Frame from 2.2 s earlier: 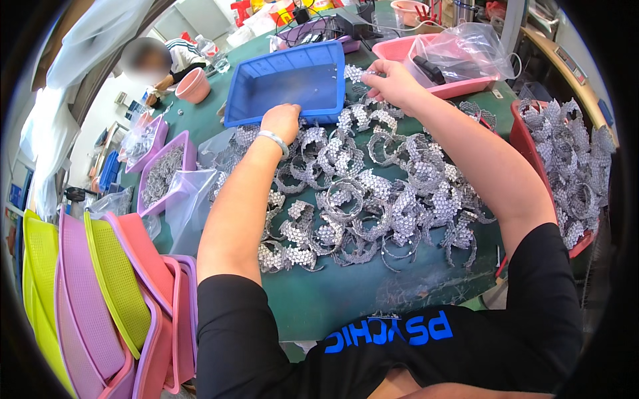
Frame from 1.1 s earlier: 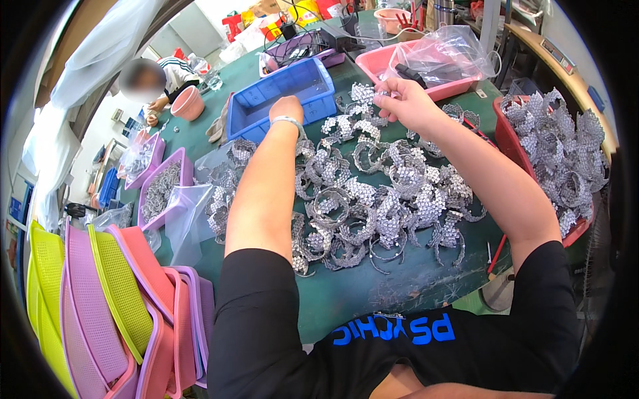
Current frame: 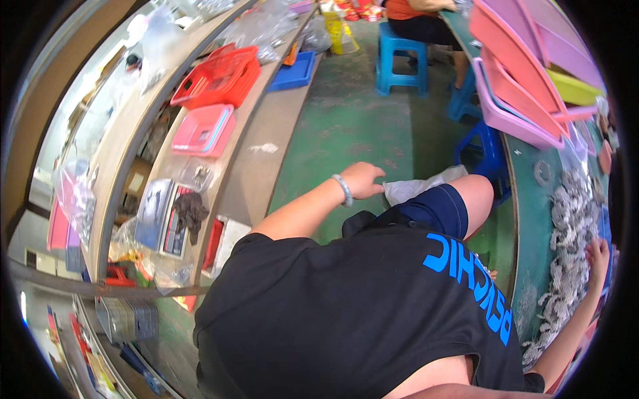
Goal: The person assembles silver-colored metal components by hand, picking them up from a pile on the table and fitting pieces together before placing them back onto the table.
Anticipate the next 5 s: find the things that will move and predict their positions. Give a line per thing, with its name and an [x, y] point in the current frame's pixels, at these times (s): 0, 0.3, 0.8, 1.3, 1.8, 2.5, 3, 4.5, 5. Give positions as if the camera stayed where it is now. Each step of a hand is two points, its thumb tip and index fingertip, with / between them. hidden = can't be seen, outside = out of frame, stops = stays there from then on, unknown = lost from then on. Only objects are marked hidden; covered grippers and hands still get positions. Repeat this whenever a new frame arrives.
small pink mesh basket: [200, 130] [200, 130] [201, 138] [194, 106] [504, 140] [506, 195] [487, 197] [493, 198] [493, 200]
silver honeycomb cuff bracelet: hidden hidden hidden [585, 257] [549, 355] [556, 326] [562, 245] [547, 205] [548, 209]
left hand: [379, 189]/[380, 174] [264, 143]/[256, 136] [211, 144]/[207, 144] [185, 110]/[178, 109] [436, 152]/[444, 153] [480, 191]/[488, 191] [464, 186]/[473, 186] [469, 184]/[479, 184] [473, 186]/[482, 185]
right hand: [594, 239]/[594, 241] [592, 235]/[592, 238] [598, 247]/[598, 252] [582, 248]/[588, 253] [545, 351]/[544, 367] [538, 332]/[543, 346] [548, 258]/[559, 263] [538, 216]/[568, 208] [533, 218]/[566, 208]

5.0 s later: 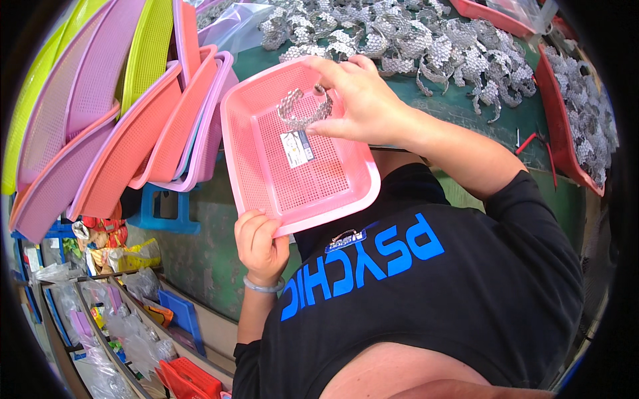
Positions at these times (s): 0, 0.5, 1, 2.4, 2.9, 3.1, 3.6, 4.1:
small pink mesh basket: [299, 147] [270, 189] [274, 181] outside outside outside outside outside
silver honeycomb cuff bracelet: [305, 107] [289, 191] [294, 185] outside outside outside outside hidden
silver honeycomb cuff bracelet: hidden [262, 89] hidden [357, 91] stops
left hand: [279, 225]/[276, 223] [267, 269]/[262, 269] [248, 266]/[241, 266] outside outside outside outside outside
right hand: [317, 133]/[304, 68] [284, 95]/[274, 84] [283, 107]/[283, 100] [483, 143]/[479, 116] [480, 142]/[477, 116] [483, 141]/[480, 115] [481, 141]/[478, 117] [490, 100]/[488, 83]

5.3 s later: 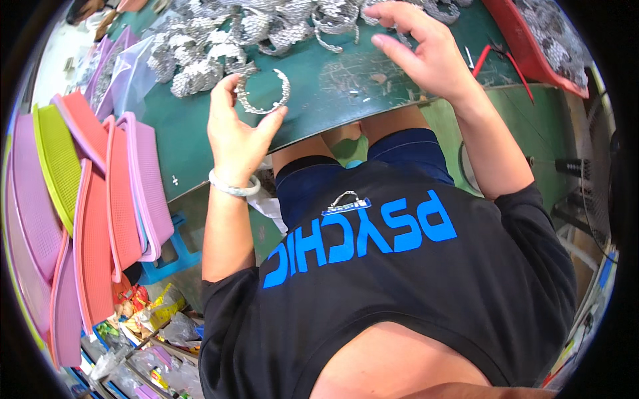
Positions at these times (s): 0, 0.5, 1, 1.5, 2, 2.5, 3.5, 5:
silver honeycomb cuff bracelet: [262, 91] [277, 94] [277, 94] [277, 94] [277, 94] [277, 94] [312, 58] [326, 49]
left hand: [278, 109]/[240, 76] [286, 116]/[253, 75] [258, 234]/[251, 230] [291, 249]/[295, 253] [298, 251]/[306, 256] [272, 210]/[280, 216] [291, 66]/[303, 67] [302, 64]/[316, 58]
right hand: [383, 42]/[374, 14] [442, 59]/[455, 36] [433, 51]/[446, 30] [421, 58]/[418, 27] [431, 87]/[411, 56] [411, 80]/[400, 36] [343, 77]/[324, 10] [350, 70]/[342, 16]

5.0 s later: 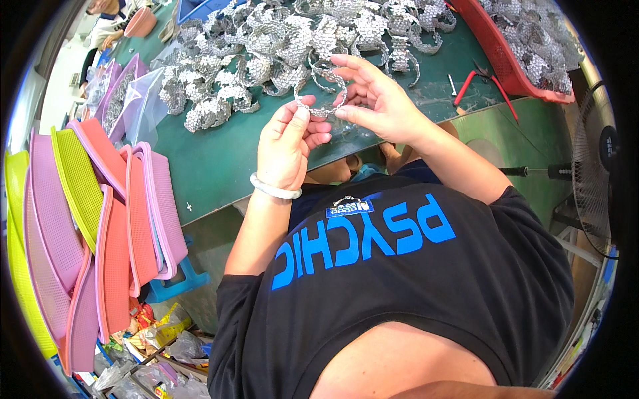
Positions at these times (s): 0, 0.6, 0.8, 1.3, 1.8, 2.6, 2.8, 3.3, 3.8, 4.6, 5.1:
silver honeycomb cuff bracelet: [321, 93] [318, 95] [315, 94] [300, 106] [298, 107] [303, 102] [302, 104] [301, 106] [300, 111] [295, 119] [194, 157]
left hand: [300, 108]/[312, 100] [292, 107]/[310, 102] [285, 108]/[299, 99] [275, 106]/[291, 93] [280, 108]/[294, 96] [275, 108]/[292, 99] [278, 107]/[294, 100] [284, 109]/[298, 99] [288, 108]/[302, 98] [269, 109]/[290, 104] [181, 165]/[177, 161]
right hand: [341, 112]/[333, 61] [338, 111]/[333, 64] [340, 111]/[335, 62] [341, 121]/[333, 70] [339, 125]/[326, 75] [341, 121]/[331, 72] [340, 122]/[329, 75] [341, 126]/[329, 80] [337, 138]/[318, 96] [339, 140]/[319, 106] [407, 16]/outside

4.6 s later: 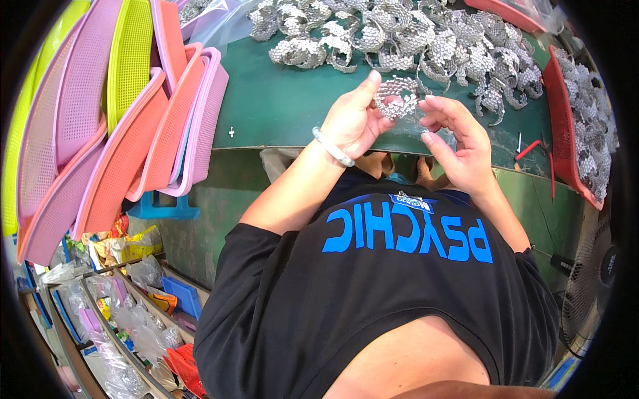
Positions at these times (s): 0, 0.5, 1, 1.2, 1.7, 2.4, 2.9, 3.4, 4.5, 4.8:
silver honeycomb cuff bracelet: [396, 98] [261, 86] [251, 95] [246, 102] [252, 100] stops
silver honeycomb cuff bracelet: [298, 53] [298, 53] [298, 53] [298, 53] [298, 53] [303, 27] outside outside [375, 4] [375, 4]
silver honeycomb cuff bracelet: [490, 103] [490, 103] [490, 103] [490, 103] [490, 103] [490, 103] [490, 103] [490, 103] [486, 101] [488, 90]
left hand: [372, 77]/[391, 83] [242, 88]/[238, 83] [240, 93]/[227, 87] [251, 96]/[241, 85] [271, 69]/[264, 45] [283, 33]/[283, 20] outside outside [363, 20]/outside [418, 83]/[425, 61]
right hand: [426, 136]/[428, 99] [543, 81]/[525, 44] [437, 171]/[423, 153] [495, 193]/[482, 169] unknown

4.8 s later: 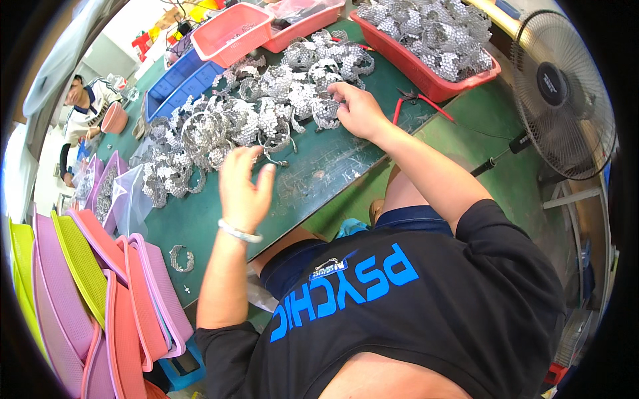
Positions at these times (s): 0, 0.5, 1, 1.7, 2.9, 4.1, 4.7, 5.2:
silver honeycomb cuff bracelet: [326, 112] [318, 135] [316, 142] [309, 143] [299, 160] [299, 140] [282, 134] [281, 135]
left hand: [268, 165]/[259, 146] [318, 145]/[315, 130] [311, 153]/[309, 128] [291, 152]/[304, 143] [283, 170]/[286, 156] [307, 155]/[311, 149] [268, 149]/[273, 143] [263, 151]/[269, 143]
right hand: [343, 105]/[333, 87] [338, 133]/[329, 116] [320, 127]/[305, 127] [318, 115]/[310, 107] [315, 134]/[301, 125] [306, 129]/[295, 125] [309, 122]/[297, 121] [306, 132]/[294, 122]

